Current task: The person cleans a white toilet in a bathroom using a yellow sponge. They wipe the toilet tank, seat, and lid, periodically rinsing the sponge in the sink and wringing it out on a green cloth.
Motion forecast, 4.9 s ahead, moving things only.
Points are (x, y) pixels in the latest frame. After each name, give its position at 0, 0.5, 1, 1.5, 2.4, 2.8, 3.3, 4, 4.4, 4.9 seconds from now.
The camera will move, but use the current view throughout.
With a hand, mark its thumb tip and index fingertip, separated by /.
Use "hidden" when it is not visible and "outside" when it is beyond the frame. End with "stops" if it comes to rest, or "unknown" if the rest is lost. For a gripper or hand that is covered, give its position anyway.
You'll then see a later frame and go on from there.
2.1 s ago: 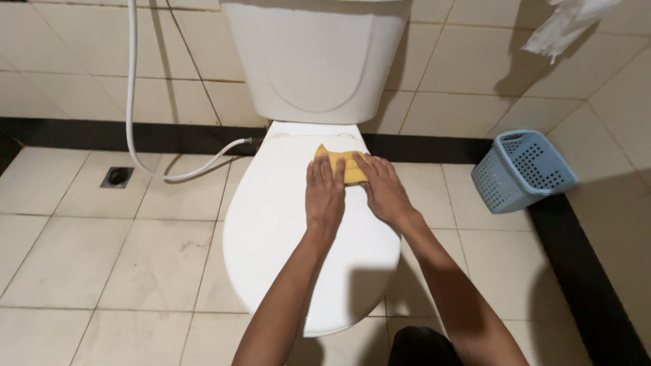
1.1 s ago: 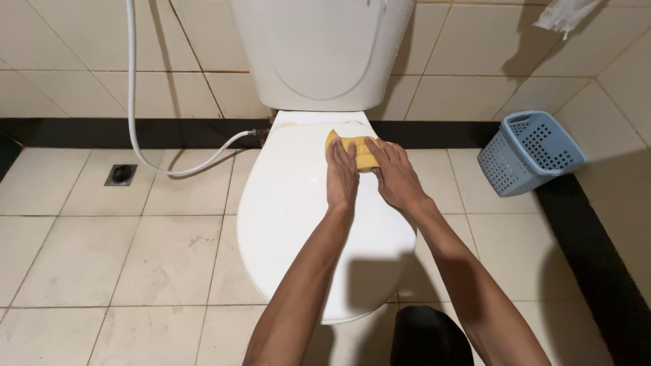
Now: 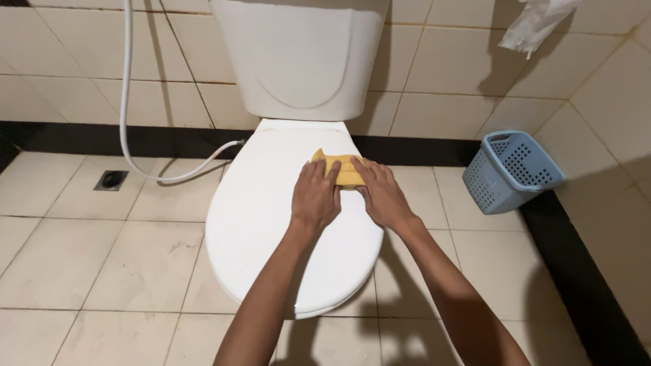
yellow sponge: (341, 170) (269, 176) (219, 200) (322, 184) (282, 200) (224, 223) (242, 220) (364, 201) (325, 200) (233, 221)
left hand: (336, 187)/(335, 162) (257, 192)/(256, 170) (210, 225)/(200, 200) (315, 204)/(308, 177) (275, 221)/(268, 191) (222, 248)/(207, 218) (245, 241)/(232, 216) (350, 215)/(351, 185) (311, 215)/(312, 188) (230, 244)/(214, 213)
right hand: (360, 188)/(353, 158) (288, 195)/(278, 163) (245, 210)/(220, 190) (343, 201)/(332, 173) (306, 216)/(295, 185) (249, 236)/(232, 207) (272, 231)/(253, 202) (378, 225)/(380, 190) (336, 225)/(337, 187) (248, 242)/(241, 203)

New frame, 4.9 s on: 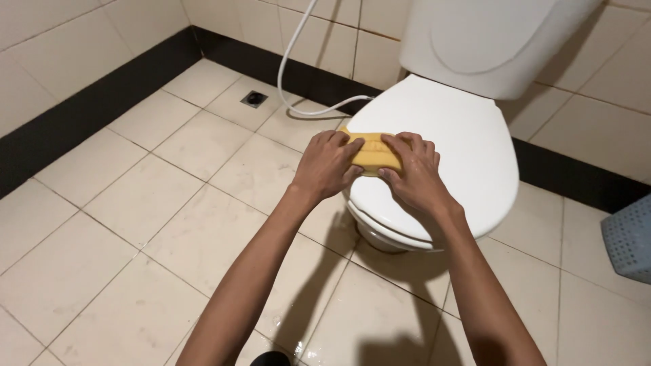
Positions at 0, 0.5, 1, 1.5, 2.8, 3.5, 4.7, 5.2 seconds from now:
yellow sponge: (371, 153) (411, 175) (441, 194) (377, 191) (383, 212) (466, 225) (362, 186) (477, 208)
left hand: (359, 171)/(358, 139) (397, 192)/(399, 156) (419, 205)/(433, 174) (358, 214)/(362, 178) (362, 236)/(371, 201) (439, 244)/(451, 212) (343, 206)/(346, 173) (465, 234)/(461, 189)
right hand: (377, 175)/(384, 140) (415, 200)/(429, 164) (438, 222)/(462, 188) (388, 217)/(390, 182) (392, 241)/(394, 203) (473, 252)/(485, 218) (374, 211)/(383, 182) (485, 233)/(500, 210)

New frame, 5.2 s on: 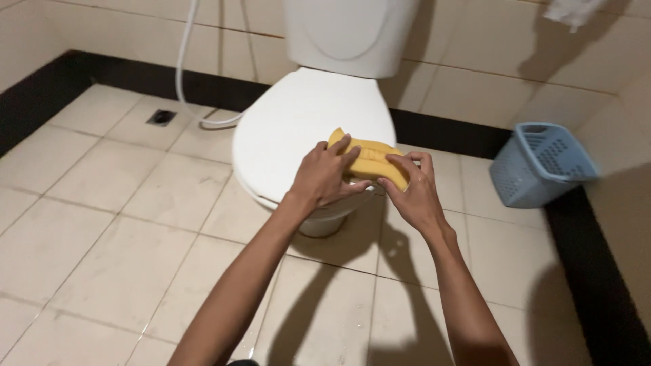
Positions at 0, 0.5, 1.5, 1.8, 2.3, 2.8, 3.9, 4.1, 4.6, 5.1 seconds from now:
yellow sponge: (370, 161) (395, 158) (320, 155) (368, 157) (356, 149) (278, 142) (318, 92) (340, 91) (357, 134) (288, 142)
left hand: (366, 187)/(355, 148) (371, 172)/(376, 142) (311, 175)/(307, 149) (357, 174)/(355, 145) (343, 166)/(342, 138) (268, 163)/(264, 134) (317, 110)/(311, 89) (338, 105)/(334, 86) (346, 148)/(347, 128) (278, 163)/(273, 140)
right hand: (381, 181)/(390, 158) (411, 175)/(417, 154) (338, 179)/(335, 154) (387, 180)/(385, 154) (391, 174)/(377, 145) (298, 168)/(293, 141) (341, 101)/(327, 81) (363, 103)/(353, 81) (376, 152)/(372, 126) (312, 157)/(301, 136)

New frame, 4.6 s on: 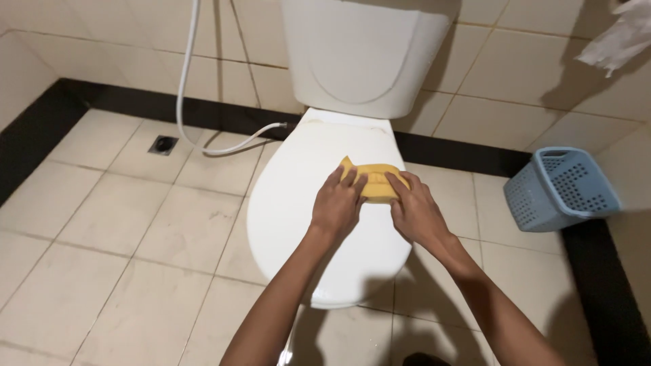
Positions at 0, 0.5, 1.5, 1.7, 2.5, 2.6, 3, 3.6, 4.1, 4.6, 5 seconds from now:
yellow sponge: (374, 182) (304, 202) (326, 125) (328, 124) outside outside outside outside (408, 32) (388, 83) (424, 34)
left hand: (362, 198)/(363, 175) (294, 224)/(287, 199) (319, 146)/(315, 116) (320, 143)/(312, 116) outside outside outside outside (380, 44)/(394, 19) (377, 100)/(373, 83) (399, 47)/(410, 23)
right hand: (395, 203)/(390, 173) (330, 219)/(317, 195) (332, 144)/(339, 116) (337, 140)/(344, 117) (443, 24)/outside outside outside (440, 11)/outside (425, 65)/(426, 20) (405, 100)/(402, 71) (442, 59)/(446, 14)

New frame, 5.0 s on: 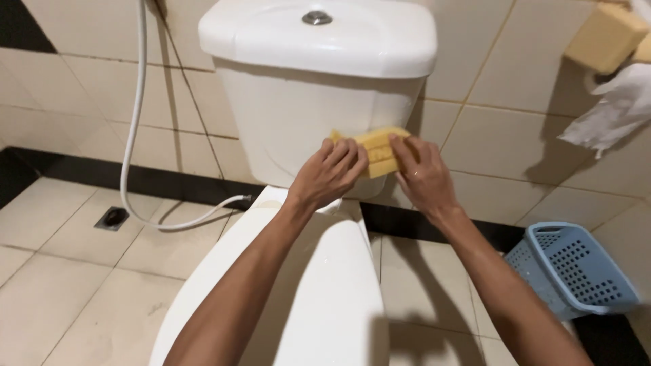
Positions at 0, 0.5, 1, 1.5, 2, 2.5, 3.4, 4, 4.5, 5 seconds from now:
yellow sponge: (373, 153) (404, 112) (393, 147) (376, 193) (400, 130) (404, 104) (430, 89) (415, 142) (384, 202) (337, 209)
left hand: (349, 165)/(356, 145) (380, 130)/(396, 106) (369, 164)/(387, 144) (356, 197)/(363, 185) (371, 144)/(390, 118) (372, 118)/(389, 88) (416, 112)/(429, 77) (395, 157)/(409, 135) (355, 213)/(378, 198) (302, 218)/(324, 199)
right hand: (398, 173)/(393, 136) (423, 137)/(431, 101) (410, 170)/(417, 138) (391, 217)/(394, 191) (427, 156)/(431, 117) (428, 134)/(436, 91) (451, 107)/(461, 71) (429, 160)/(436, 130) (398, 223)/(408, 201) (357, 229)/(359, 217)

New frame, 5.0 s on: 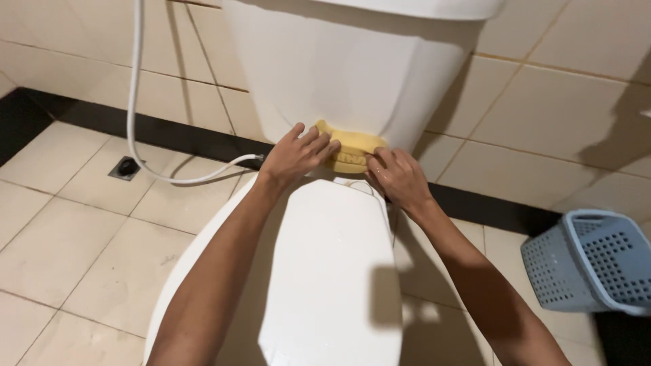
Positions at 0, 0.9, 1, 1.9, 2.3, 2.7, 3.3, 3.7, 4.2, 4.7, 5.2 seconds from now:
yellow sponge: (349, 149) (220, 53) (207, 26) outside outside hidden hidden hidden hidden hidden hidden
left hand: (313, 155)/(336, 137) (183, 66)/(184, 30) (168, 45)/(167, 2) outside outside unknown
right hand: (368, 172)/(371, 159) (260, 83)/(245, 39) (250, 61)/(234, 13) outside outside unknown

